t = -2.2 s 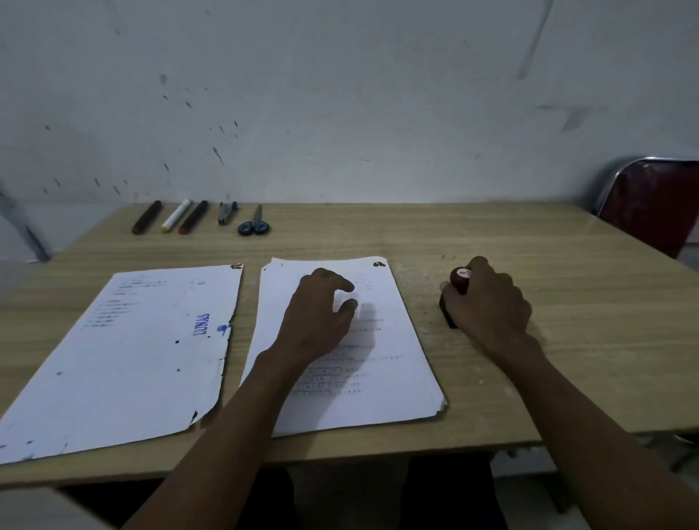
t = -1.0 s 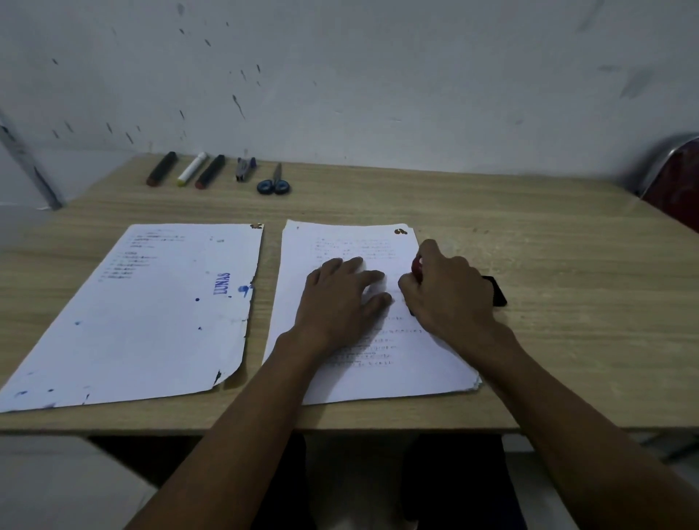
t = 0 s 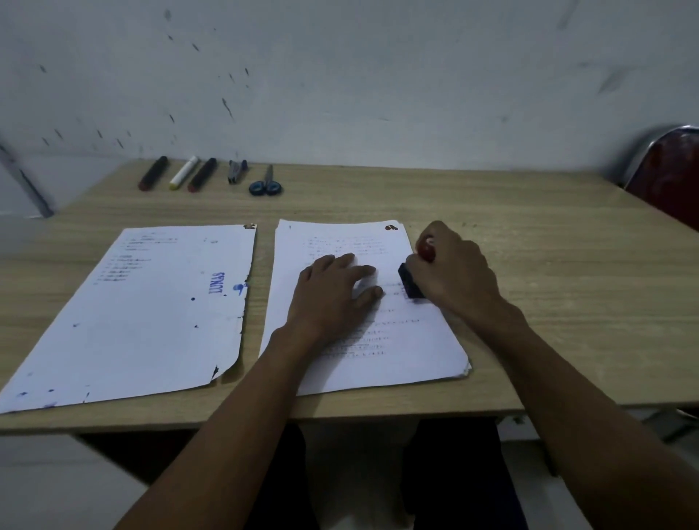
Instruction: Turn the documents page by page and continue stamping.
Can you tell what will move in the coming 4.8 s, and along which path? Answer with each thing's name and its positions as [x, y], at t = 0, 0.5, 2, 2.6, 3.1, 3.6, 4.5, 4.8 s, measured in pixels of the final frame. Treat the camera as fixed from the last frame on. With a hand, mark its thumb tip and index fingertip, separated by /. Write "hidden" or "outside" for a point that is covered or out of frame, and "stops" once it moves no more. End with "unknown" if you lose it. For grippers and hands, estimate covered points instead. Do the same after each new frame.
red-handled rubber stamp: [419, 266] [497, 256] [479, 265] stops
handwritten sheet with dark corner mark: [352, 303] [352, 303] [352, 304] [338, 280] [222, 294] [164, 306] [173, 304] [157, 304]
left hand: [379, 285]/[371, 263] [379, 285]/[373, 262] [314, 283]/[272, 263] [279, 241]/[267, 247] [146, 258]/[126, 258] [89, 274]/[70, 270] [108, 265]/[71, 253] [208, 238]/[200, 230]
right hand: [411, 257]/[421, 244] [486, 246]/[515, 235] [406, 302]/[429, 295] [402, 275]/[434, 265] [289, 273]/[296, 284] [219, 284]/[232, 260] [204, 287]/[226, 263] [259, 277]/[271, 246]

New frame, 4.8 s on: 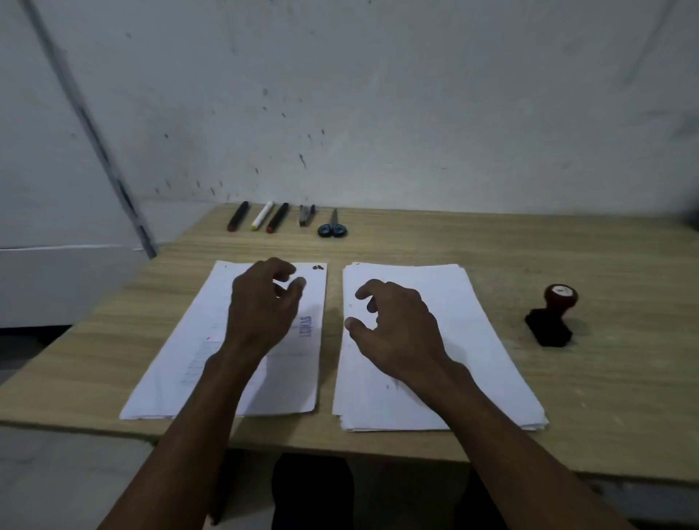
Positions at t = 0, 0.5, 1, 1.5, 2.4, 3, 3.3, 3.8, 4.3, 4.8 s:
red-handled rubber stamp: [554, 314] [554, 314] [564, 309] [482, 306] [445, 320] [445, 319] [450, 317] [568, 303] [563, 312] [564, 314]
left hand: [302, 278]/[294, 270] [457, 309]/[454, 301] [416, 297]/[420, 295] [369, 307]/[367, 302] [367, 313]/[365, 308] [370, 312]/[366, 306] [370, 312]/[367, 308] [367, 314]/[362, 310] [367, 314]/[362, 309] [386, 318]/[352, 321]
right hand: [346, 315]/[356, 287] [533, 317]/[548, 297] [556, 299]/[577, 289] [471, 296]/[485, 289] [447, 306]/[455, 301] [448, 307]/[458, 301] [449, 312]/[457, 303] [550, 289]/[572, 278] [550, 303]/[566, 290] [546, 313]/[600, 287]

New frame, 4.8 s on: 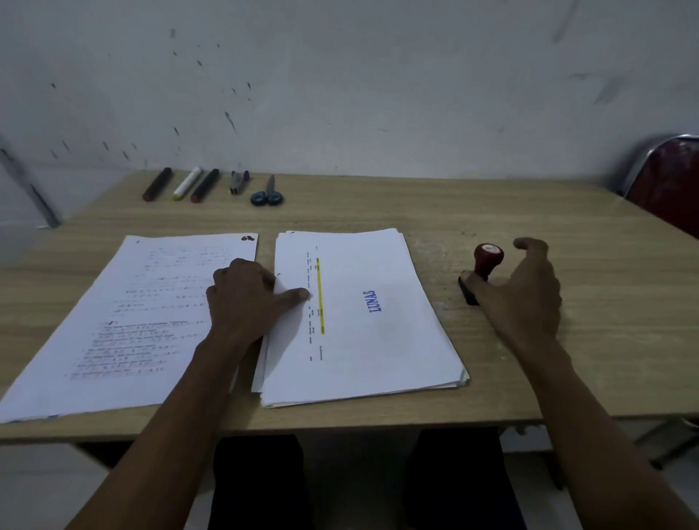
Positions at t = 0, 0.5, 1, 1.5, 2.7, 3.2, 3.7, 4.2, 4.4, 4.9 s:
red-handled rubber stamp: [482, 272] [482, 272] [482, 272] [482, 272] [482, 272] [482, 272] [483, 261] [431, 273] [414, 289] [406, 290]
sheet with yellow highlighted line: [352, 311] [346, 306] [338, 297] [267, 275] [175, 318] [158, 318] stops
left hand: [311, 288]/[275, 294] [294, 266]/[280, 270] [279, 248]/[276, 254] [196, 243]/[185, 251] [112, 281]/[74, 268] [287, 274]/[281, 266] [331, 271]/[328, 266] [338, 285]/[332, 288] stops
right hand: [466, 272]/[515, 245] [416, 299]/[433, 300] [408, 287]/[423, 288] [327, 261]/[330, 275] [223, 287]/[249, 276] [380, 265]/[386, 253] [464, 267]/[498, 245] [413, 264]/[428, 244] [398, 280]/[406, 265] [394, 284]/[406, 271]

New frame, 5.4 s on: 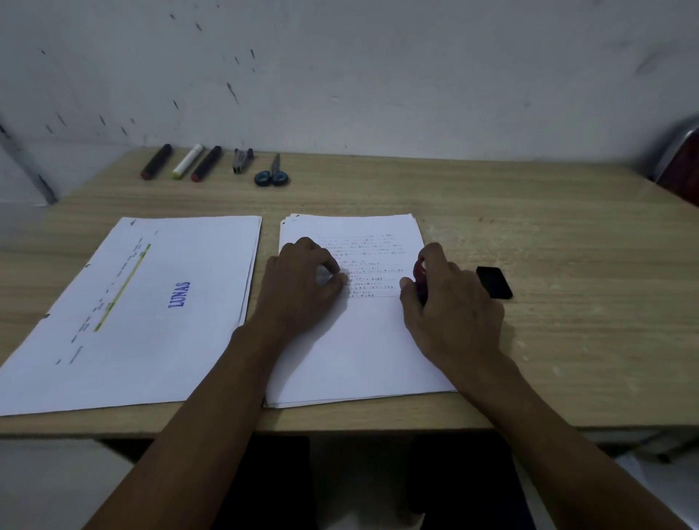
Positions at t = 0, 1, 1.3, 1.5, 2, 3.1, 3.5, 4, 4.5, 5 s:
red-handled rubber stamp: [421, 281] [542, 252] [511, 259] [502, 257] stops
hole-punched sheet with text: [358, 304] [358, 304] [358, 304] [358, 304] [358, 304] [379, 266] [366, 222] [198, 292] [168, 306] [169, 301]
left hand: [344, 273]/[338, 275] [344, 275]/[337, 279] [344, 274]/[337, 278] [343, 275]/[337, 278] [342, 275]/[336, 278] [322, 246]/[307, 235] [295, 223]/[298, 226] [122, 265]/[113, 271] [90, 285]/[72, 274] [95, 275]/[59, 265]
right hand: [408, 277]/[422, 259] [526, 238]/[552, 223] [492, 249]/[514, 225] [484, 253]/[504, 231] [482, 274]/[519, 276] [455, 284]/[458, 287] [451, 259]/[450, 252] [256, 294]/[278, 265] [209, 304]/[230, 275] [192, 311]/[219, 280]

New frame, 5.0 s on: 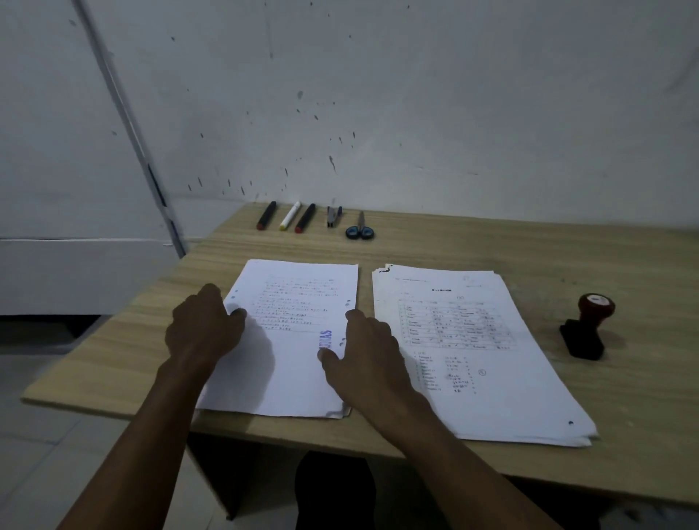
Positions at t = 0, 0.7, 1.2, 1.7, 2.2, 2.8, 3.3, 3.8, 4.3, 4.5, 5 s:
red-handled rubber stamp: [588, 325] [588, 325] [593, 322] [552, 330] [527, 341] [515, 351] [514, 355] [518, 347] [618, 326] [604, 328] [585, 322]
left hand: [240, 307]/[214, 296] [433, 308]/[430, 289] [450, 315]/[451, 304] [466, 334]/[454, 333] [466, 334]/[454, 326] [461, 333]/[451, 324] stops
right hand: [319, 344]/[339, 319] [515, 320]/[518, 300] [570, 310]/[603, 306] [535, 318]/[551, 316] [515, 330]/[533, 325] [506, 305]/[520, 331] [507, 319]/[522, 333] [509, 329]/[508, 321] [599, 298]/[616, 308] [584, 299]/[601, 306] [566, 303]/[587, 304]

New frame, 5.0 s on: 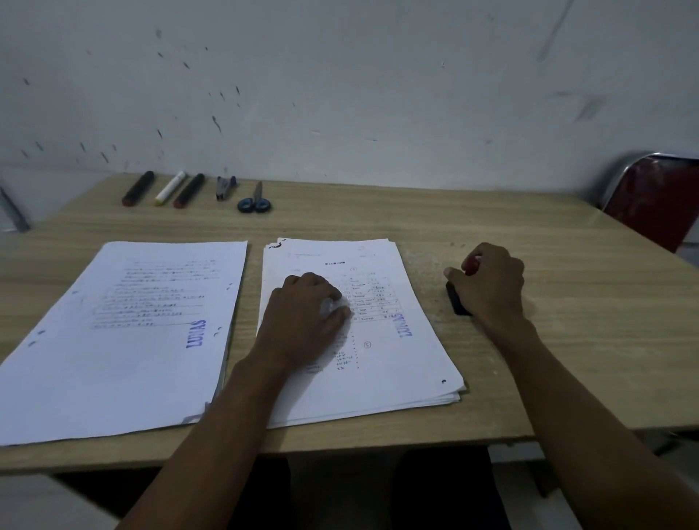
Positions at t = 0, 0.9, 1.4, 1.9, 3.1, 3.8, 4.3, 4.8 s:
sheet with printed tables: [347, 325] [347, 325] [345, 325] [350, 309] [143, 325] [137, 330] stops
left hand: [344, 308]/[338, 302] [344, 308]/[340, 301] [344, 306]/[340, 303] [338, 276]/[324, 262] [79, 308]/[57, 304] [104, 290]/[59, 269] [265, 258]/[256, 240] [337, 280]/[330, 264]
right hand: [447, 265]/[464, 264] [402, 328]/[434, 327] [404, 334]/[437, 330] [429, 302]/[437, 305] [208, 323]/[226, 316] [188, 324]/[217, 297] [347, 270]/[348, 270] [453, 268]/[499, 256]

